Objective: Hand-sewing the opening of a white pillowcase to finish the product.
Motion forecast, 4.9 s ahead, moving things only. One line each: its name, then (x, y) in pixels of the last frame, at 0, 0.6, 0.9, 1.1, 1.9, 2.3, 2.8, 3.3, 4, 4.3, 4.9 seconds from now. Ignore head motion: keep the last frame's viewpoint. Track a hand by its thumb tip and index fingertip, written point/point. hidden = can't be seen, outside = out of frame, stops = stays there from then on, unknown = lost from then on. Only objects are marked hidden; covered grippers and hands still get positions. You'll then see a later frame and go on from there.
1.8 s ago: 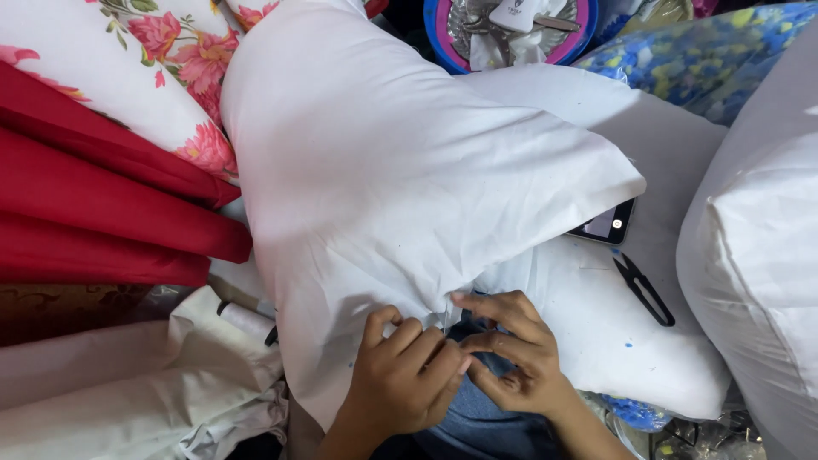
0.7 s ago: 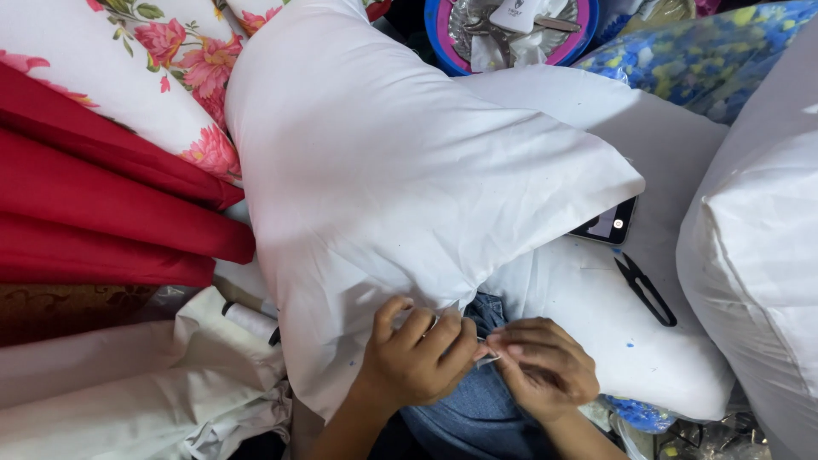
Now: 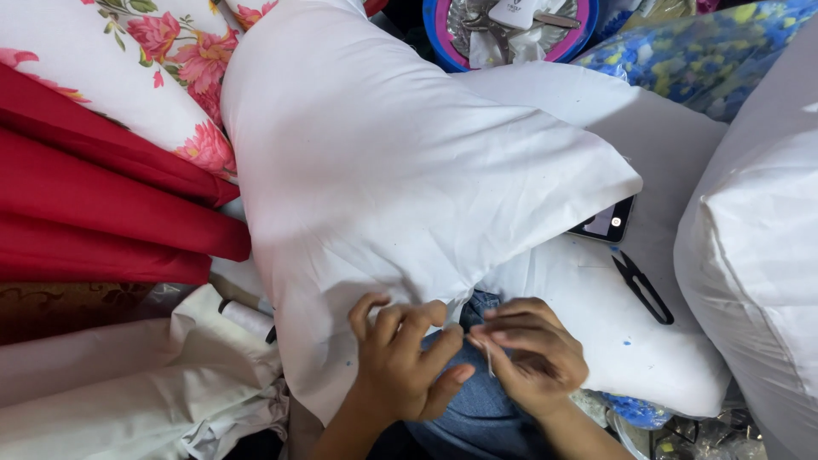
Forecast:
white sewing thread: (486, 350) (457, 294) (466, 282) (473, 274) (487, 283) (478, 276) (475, 271) (472, 273) (474, 278) (473, 277) (473, 285)
left hand: (469, 364)/(459, 328) (456, 269)/(452, 274) (463, 266)/(465, 266) (472, 262)/(470, 264) (485, 281)/(486, 278) (477, 269)/(476, 273) (469, 269)/(464, 277) (458, 280)/(457, 285) (462, 293)/(468, 296) (467, 284)/(468, 285) (455, 311)/(464, 308)
right hand: (470, 344)/(496, 337) (455, 321)/(480, 315) (467, 304)/(492, 295) (471, 295)/(495, 287) (493, 297)/(527, 279) (508, 289)/(538, 288) (487, 266)/(490, 267) (485, 263)/(489, 265) (480, 273)/(485, 273) (479, 274)/(485, 275) (482, 269)/(488, 267)

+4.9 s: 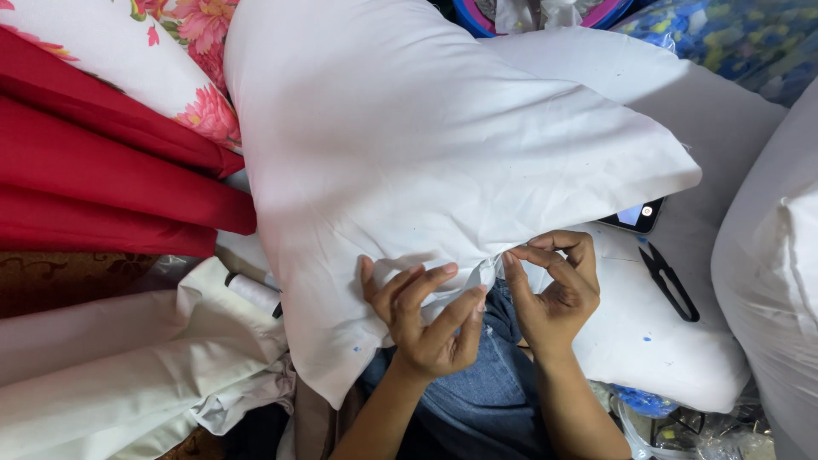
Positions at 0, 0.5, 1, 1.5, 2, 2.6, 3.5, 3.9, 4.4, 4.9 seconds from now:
white sewing thread: (496, 268) (482, 285) (492, 286) (489, 297) (492, 275) (491, 274) (500, 267) (500, 267) (497, 279) (501, 306)
left hand: (476, 298)/(485, 295) (479, 296)/(481, 292) (481, 288)/(485, 293) (473, 304)/(458, 280) (492, 278)/(488, 256) (486, 275)/(481, 259) (490, 278)/(483, 267) (493, 276)/(484, 265) (493, 274)/(486, 267) (492, 282)/(485, 275)
right hand: (505, 251)/(511, 249) (491, 288)/(483, 281) (503, 281)/(497, 289) (498, 283)/(495, 274) (498, 282)/(503, 269) (498, 273)/(503, 269) (517, 255)/(523, 258) (515, 256)/(522, 259) (508, 277)/(511, 282) (505, 332)/(519, 322)

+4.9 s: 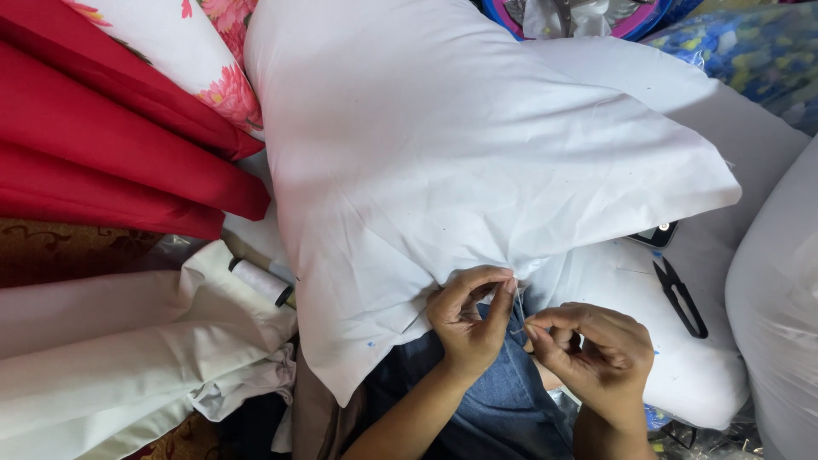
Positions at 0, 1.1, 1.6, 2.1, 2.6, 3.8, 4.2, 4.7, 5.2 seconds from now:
white sewing thread: (521, 307) (517, 312) (517, 286) (515, 282) (512, 279) (510, 296) (510, 315) (502, 340) (495, 285)
left hand: (514, 282)/(509, 274) (497, 313)/(509, 300) (516, 299)/(514, 292) (514, 295)/(515, 286) (509, 292)/(512, 288) (507, 321)/(508, 318) (501, 335)/(502, 334) (508, 329)/(509, 326) (491, 288)/(478, 301)
right hand: (523, 334)/(538, 325) (532, 332)/(541, 318) (529, 301)/(541, 279) (524, 290)/(534, 280) (517, 278)/(532, 271) (519, 287)/(543, 292) (509, 311)/(511, 306) (502, 371)/(509, 362) (507, 293)/(522, 291)

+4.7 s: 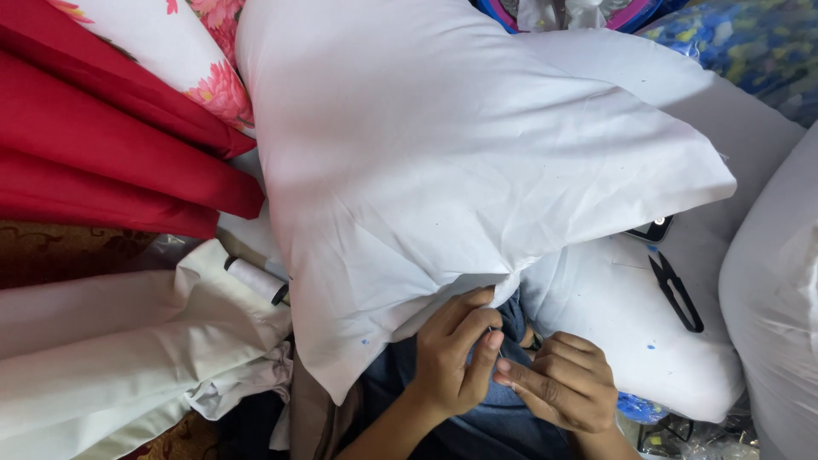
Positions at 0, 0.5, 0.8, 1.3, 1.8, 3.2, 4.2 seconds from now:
white sewing thread: (495, 342) (487, 287) (493, 275) (503, 271) (498, 311) (494, 266) (504, 278)
left hand: (500, 332)/(501, 328) (483, 291)/(470, 304) (485, 274)/(485, 274) (499, 254)/(483, 245) (505, 330)/(489, 316) (481, 280)/(472, 271) (460, 282)/(484, 266)
right hand: (496, 372)/(503, 364) (500, 295)/(514, 292) (501, 291)/(518, 279) (503, 287)/(517, 284) (503, 318)/(520, 313) (511, 269)/(519, 270) (528, 274)/(538, 278)

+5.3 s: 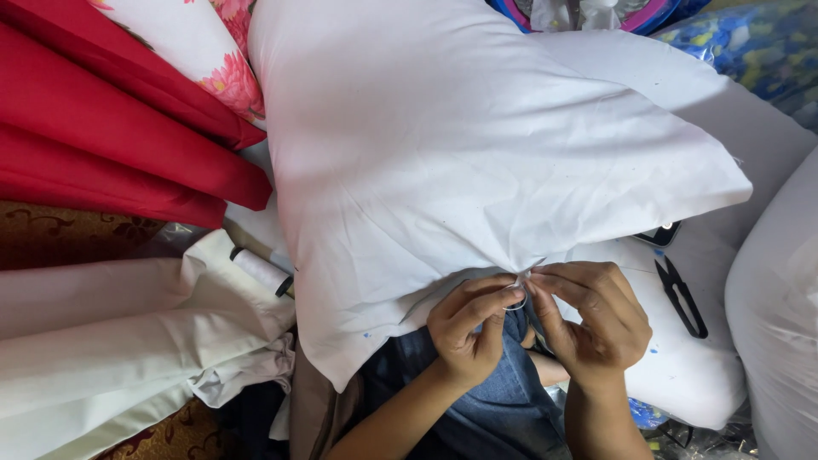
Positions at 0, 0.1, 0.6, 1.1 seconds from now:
left hand: (510, 298)/(520, 290) (509, 297)/(519, 290) (514, 296)/(492, 296) (516, 304)/(494, 300)
right hand: (525, 282)/(538, 279) (522, 288)/(531, 284) (529, 298)/(525, 295) (513, 296)/(521, 289)

